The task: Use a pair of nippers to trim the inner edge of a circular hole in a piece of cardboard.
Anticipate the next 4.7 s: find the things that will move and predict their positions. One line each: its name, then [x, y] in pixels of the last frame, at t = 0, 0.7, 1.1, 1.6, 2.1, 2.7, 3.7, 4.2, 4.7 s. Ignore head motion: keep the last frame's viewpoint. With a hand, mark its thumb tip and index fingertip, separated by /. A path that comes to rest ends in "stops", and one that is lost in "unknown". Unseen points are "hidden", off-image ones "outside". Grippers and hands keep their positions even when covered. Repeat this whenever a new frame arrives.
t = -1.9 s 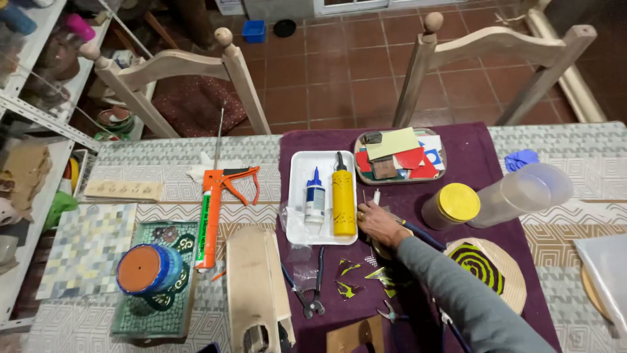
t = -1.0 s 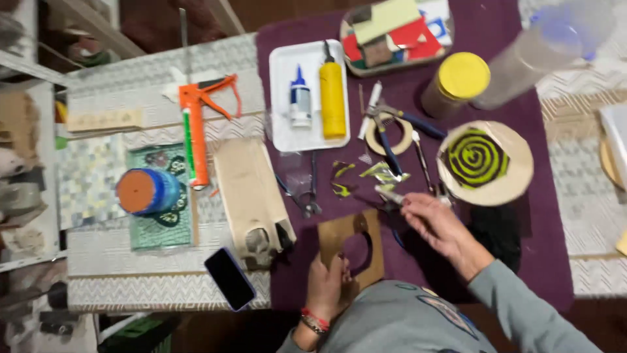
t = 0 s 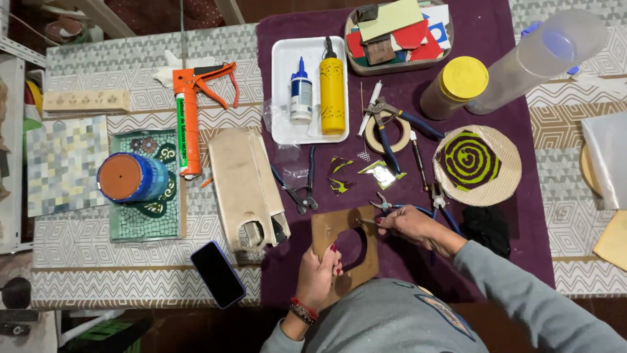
right hand: [380, 221]/[381, 235] [376, 220]/[378, 232] [377, 221]/[378, 233] [377, 224]/[383, 228] [371, 220]/[370, 230] [369, 219]/[366, 228] [369, 220]/[367, 230] [371, 220]/[367, 229] [371, 224]/[372, 227]

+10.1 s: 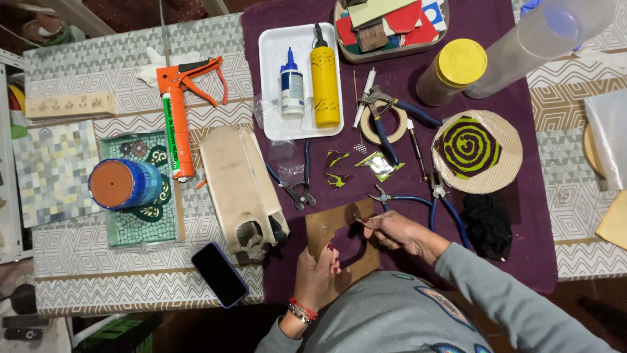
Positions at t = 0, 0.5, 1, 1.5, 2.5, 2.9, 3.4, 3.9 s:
slim metal tweezers: [363, 223] [363, 220] [363, 218] [362, 216] [362, 217] [363, 221] [402, 212] [399, 225]
left hand: [331, 248]/[338, 239] [331, 247]/[336, 251] [333, 249]/[335, 254] [334, 249]/[334, 255] [333, 249]/[336, 254] [332, 251]/[335, 253] [348, 295]/[357, 263] [359, 280]/[367, 257]
right hand: [367, 221]/[369, 236] [367, 218]/[372, 230] [371, 218]/[370, 225] [371, 218]/[368, 227] [367, 217]/[372, 226] [367, 221]/[374, 236] [401, 220]/[403, 231] [387, 245]/[396, 238]

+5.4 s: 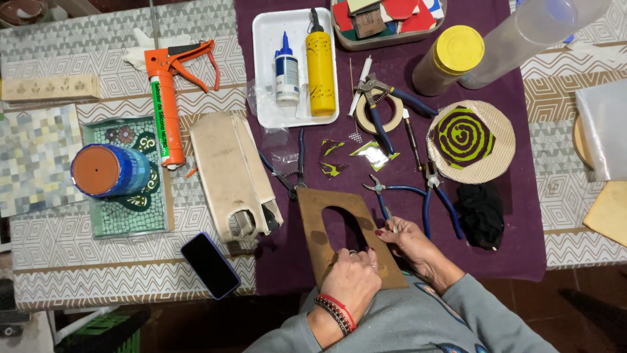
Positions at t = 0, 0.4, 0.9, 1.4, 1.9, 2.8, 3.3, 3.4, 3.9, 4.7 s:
brown cardboard piece with round hole: [346, 237] [346, 238] [349, 238] [349, 241] [348, 240] [328, 211] [321, 244] [321, 245] [320, 242] [318, 237]
slim metal tweezers: [393, 224] [394, 224] [393, 224] [395, 223] [396, 222] [391, 219] [388, 217] [380, 205] [357, 172] [357, 172]
left hand: [368, 269]/[361, 258] [371, 267]/[367, 247] [371, 270]/[361, 269] [374, 270]/[369, 251] [370, 268]/[370, 248] [323, 239]/[323, 245] [307, 241]/[312, 249] [308, 243]/[314, 252] [305, 241]/[310, 252] [301, 234]/[304, 241]
right hand: [380, 235]/[391, 233] [381, 233]/[392, 232] [380, 234]/[392, 234] [382, 233]/[392, 231] [383, 232]/[392, 231] [418, 219]/[416, 211] [383, 225]/[385, 210] [380, 216]/[377, 202] [375, 225]/[393, 187] [399, 214]/[397, 196]

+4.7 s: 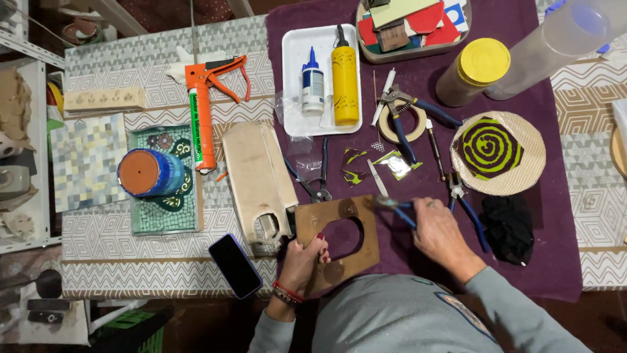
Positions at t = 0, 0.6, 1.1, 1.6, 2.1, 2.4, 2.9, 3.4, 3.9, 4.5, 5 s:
brown cardboard piece with round hole: [338, 241] [353, 242] [358, 243] stops
left hand: [321, 238]/[324, 245] [340, 241]/[343, 252] [348, 246]/[351, 252] [352, 248]/[356, 254] [353, 248]/[356, 254] [353, 248]/[355, 258] [354, 247]/[357, 256] stops
right hand: [420, 223]/[417, 204] [425, 222]/[415, 201] [419, 216]/[413, 201] [416, 210]/[418, 203] [419, 212]/[416, 201] [421, 216]/[418, 203] [423, 216]/[419, 204] [426, 214]/[418, 203] [427, 213]/[419, 204] [425, 211]/[416, 201] [420, 207]/[412, 195]

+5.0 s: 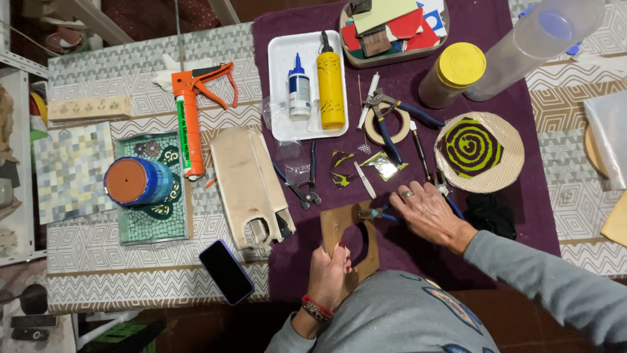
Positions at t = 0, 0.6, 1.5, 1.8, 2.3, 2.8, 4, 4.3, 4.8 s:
small blue-handled nippers: [380, 213] [381, 213] [380, 213] [381, 214] [382, 215] [381, 213] [381, 213] [381, 215] [391, 225]
right hand: [407, 206]/[398, 195] [404, 202]/[400, 192] [412, 208]/[406, 200] [409, 217]/[407, 207] [408, 220]/[407, 210] [409, 209]/[407, 202] [408, 211]/[408, 204] [405, 224]/[402, 207] [412, 239]/[416, 225]

